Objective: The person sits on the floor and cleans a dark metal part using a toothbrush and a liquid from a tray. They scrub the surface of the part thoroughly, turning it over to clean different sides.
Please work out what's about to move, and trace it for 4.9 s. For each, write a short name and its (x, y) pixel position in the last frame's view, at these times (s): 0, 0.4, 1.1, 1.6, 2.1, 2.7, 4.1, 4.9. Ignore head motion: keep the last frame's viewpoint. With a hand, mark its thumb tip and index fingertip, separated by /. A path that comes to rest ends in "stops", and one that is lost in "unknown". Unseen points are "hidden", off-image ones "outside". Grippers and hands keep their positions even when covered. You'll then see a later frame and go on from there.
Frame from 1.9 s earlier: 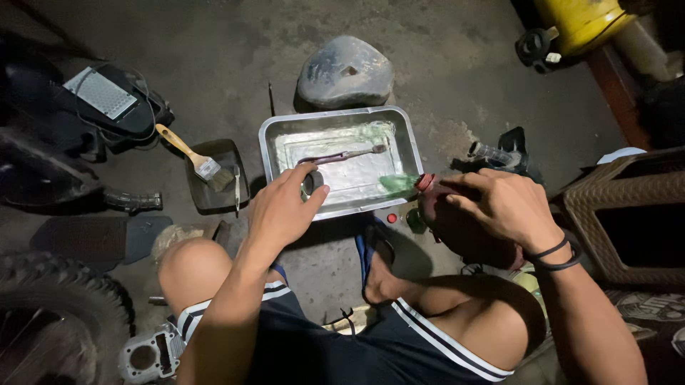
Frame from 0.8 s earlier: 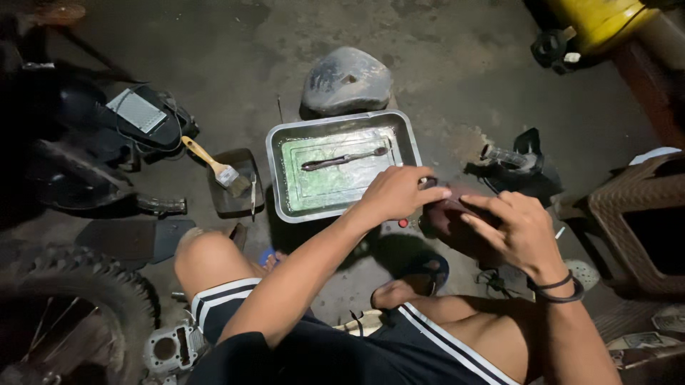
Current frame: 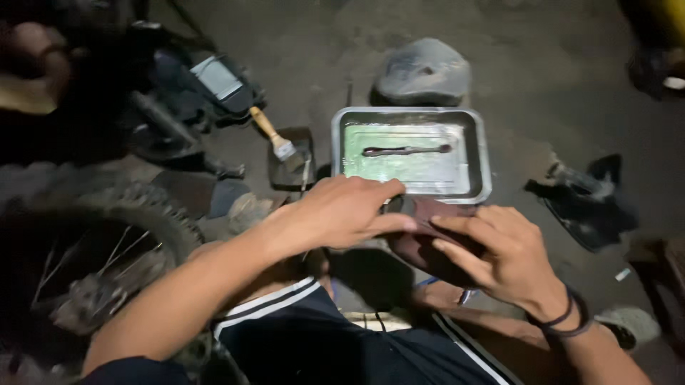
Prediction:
dark red plastic jug: (430, 235) (235, 256) (225, 238) (228, 220) (228, 157) (234, 133) (273, 176) hidden
left hand: (412, 227)/(394, 199) (212, 271)/(213, 254) (207, 251)/(196, 234) (207, 231)/(194, 216) (219, 152)/(205, 148) (233, 131)/(220, 134) (271, 185)/(265, 195) (336, 121)/(322, 98)
right hand: (437, 245)/(438, 221) (253, 263)/(236, 252) (249, 271)/(230, 262) (188, 274)/(208, 248) (268, 104)/(269, 94) (296, 89)/(287, 71) (414, 128)/(415, 110) (443, 136)/(450, 112)

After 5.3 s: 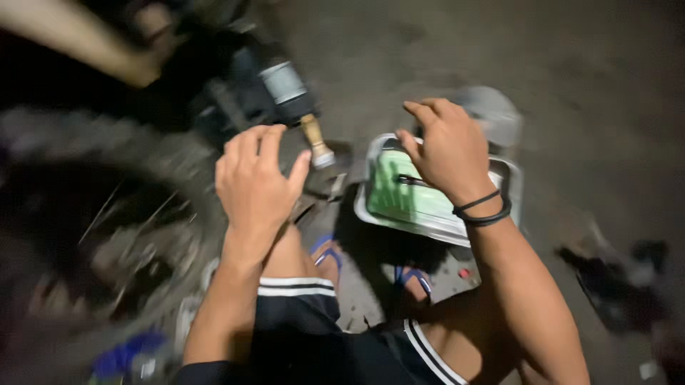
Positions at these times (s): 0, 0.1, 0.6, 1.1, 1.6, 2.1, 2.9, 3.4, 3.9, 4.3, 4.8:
small red bottle cap: (463, 274) (463, 274) (463, 274) (463, 274) (463, 274) (473, 232) (487, 178) (484, 179) (489, 176) (490, 178) (472, 179)
left hand: (306, 152)/(280, 127) (326, 146)/(302, 124) (337, 177)/(331, 170) (317, 167)/(312, 160) (328, 165)/(323, 161) (373, 169)/(368, 164) (460, 199)/(459, 193) (454, 204)/(458, 187) (454, 201)/(457, 184) (453, 204)/(456, 184) (458, 203)/(453, 187)
right hand: (403, 133)/(407, 107) (427, 130)/(430, 108) (456, 145)/(458, 140) (467, 134)/(467, 125) (438, 191)/(438, 190) (401, 208)/(407, 199) (464, 199)/(468, 190) (469, 199)/(474, 193) (464, 189)/(480, 196) (463, 193)/(484, 195) (460, 189)/(476, 198)

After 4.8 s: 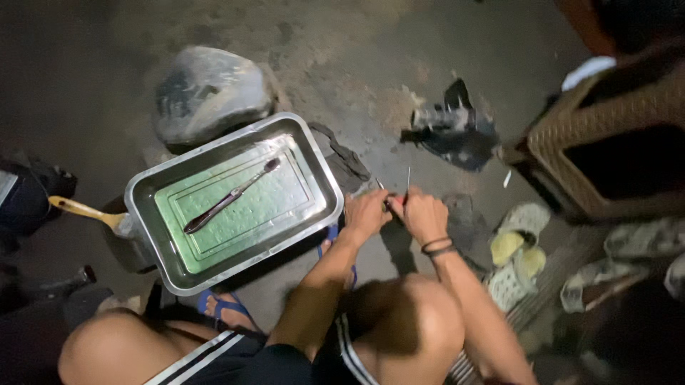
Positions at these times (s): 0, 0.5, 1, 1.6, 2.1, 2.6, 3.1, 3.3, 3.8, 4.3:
toothbrush: (232, 196) (232, 196) (232, 196) (232, 196) (232, 196) (228, 202) (261, 202) (265, 198) (268, 181) (256, 200)
dark metal cover part: (212, 96) (212, 96) (212, 96) (212, 96) (212, 96) (213, 91) (220, 93) (213, 101) (203, 94) (139, 94)
left hand: (394, 212)/(388, 195) (392, 217)/(385, 202) (395, 214)/(385, 202) (396, 214)/(393, 191) (224, 159)/(223, 140) (179, 112)/(156, 106) (190, 72)/(160, 83) (193, 65)/(175, 79) (190, 55)/(187, 65) (71, 51)/(82, 52)
right hand: (392, 199)/(410, 206) (401, 214)/(406, 201) (399, 213)/(403, 200) (402, 200)/(412, 204) (291, 180)/(283, 168) (239, 190)/(235, 193) (286, 208)/(268, 205) (293, 209)/(273, 207) (293, 200)/(277, 192) (275, 200)/(277, 190)

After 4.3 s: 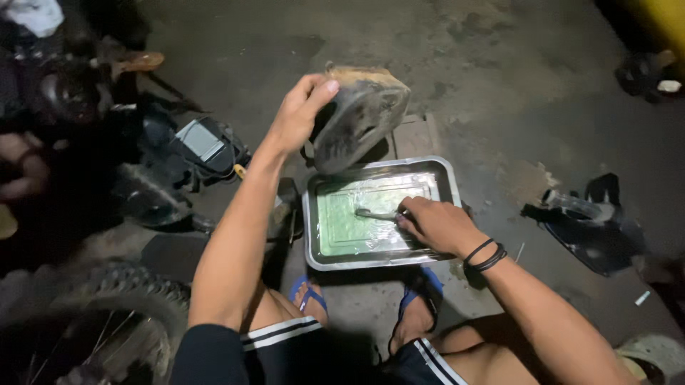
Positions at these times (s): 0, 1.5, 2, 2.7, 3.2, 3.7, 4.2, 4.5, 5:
toothbrush: (394, 217) (390, 208) (409, 194) (412, 189) (386, 192) (401, 189) (402, 189) (414, 187) (397, 189)
dark metal cover part: (356, 118) (325, 207) (326, 205) (328, 208) stops
left hand: (337, 84)/(331, 83) (329, 185)/(322, 192) (324, 184)/(318, 192) (322, 189)/(320, 190) (330, 192)/(328, 197) (321, 190)/(320, 195) (321, 190)/(324, 197) (315, 189)/(318, 193) (316, 192)/(316, 194)
right hand: (404, 223)/(407, 216) (394, 206)/(395, 209) (416, 194)/(419, 195) (411, 190)/(415, 190) (392, 193)/(397, 189) (404, 188)/(406, 187) (407, 187)/(409, 184) (419, 189)/(421, 183) (402, 188)/(404, 186)

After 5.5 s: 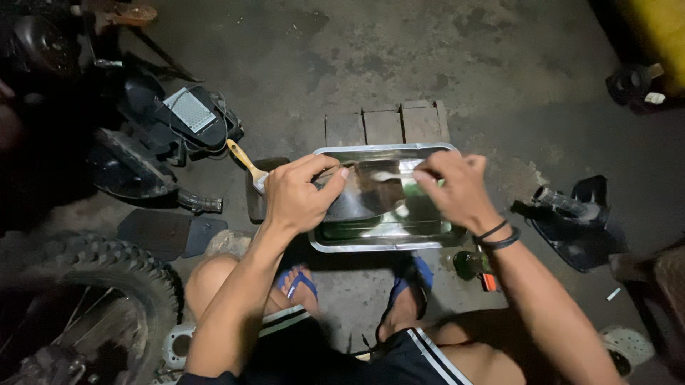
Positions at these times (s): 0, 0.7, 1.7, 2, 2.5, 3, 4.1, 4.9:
toothbrush: (412, 175) (406, 178) (423, 178) (420, 175) (407, 182) (402, 184) (411, 186) (391, 204)
dark metal cover part: (347, 190) (348, 191) (343, 188) (340, 187) (344, 188) (346, 189) (340, 181) (321, 171)
left hand: (344, 168)/(337, 174) (348, 166)/(342, 174) (343, 164)/(336, 172) (337, 164)/(331, 169) (343, 164)/(336, 172) (349, 165)/(341, 173) (333, 160)/(329, 166) (299, 148)/(300, 154)
right hand: (415, 174)/(419, 175) (406, 179)/(412, 173) (424, 180)/(430, 176) (426, 175)/(431, 176) (410, 183)/(414, 180) (404, 184)/(410, 181) (411, 187)/(418, 186) (394, 203)/(405, 200)

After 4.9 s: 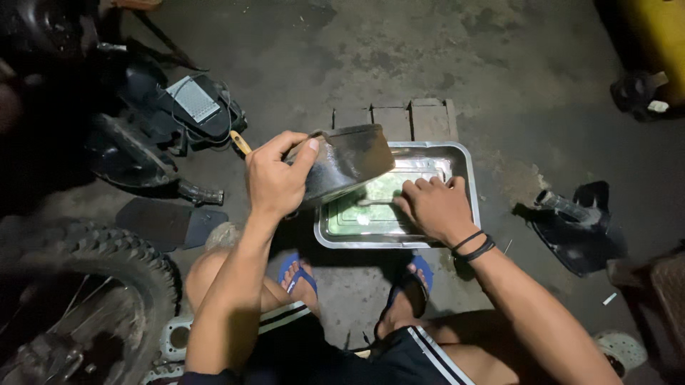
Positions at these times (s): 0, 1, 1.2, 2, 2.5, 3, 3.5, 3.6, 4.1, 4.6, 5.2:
toothbrush: (397, 201) (429, 177) (409, 192) (417, 193) (438, 178) (424, 180) (430, 178) (426, 181) (426, 180) (434, 173) (423, 171)
dark metal cover part: (333, 165) (340, 174) (346, 177) (352, 176) (354, 181) (354, 185) (351, 185) (352, 187) (345, 184) (340, 187) (342, 189)
left hand: (311, 141)/(312, 147) (325, 150)/(324, 158) (336, 153)/(334, 160) (344, 153)/(342, 160) (344, 158)/(343, 164) (344, 160)/(345, 165) (336, 162)/(338, 163) (340, 164)/(340, 165) (330, 160)/(330, 162) (331, 160)/(331, 164) (335, 163)/(335, 165)
right hand: (400, 200)/(412, 197) (436, 184)/(437, 181) (416, 200)/(417, 195) (420, 200)/(425, 197) (441, 185)/(443, 183) (426, 185)/(427, 183) (433, 181)/(433, 179) (426, 183)/(426, 178) (427, 181)/(425, 176) (437, 178)/(440, 171) (425, 176)/(430, 169)

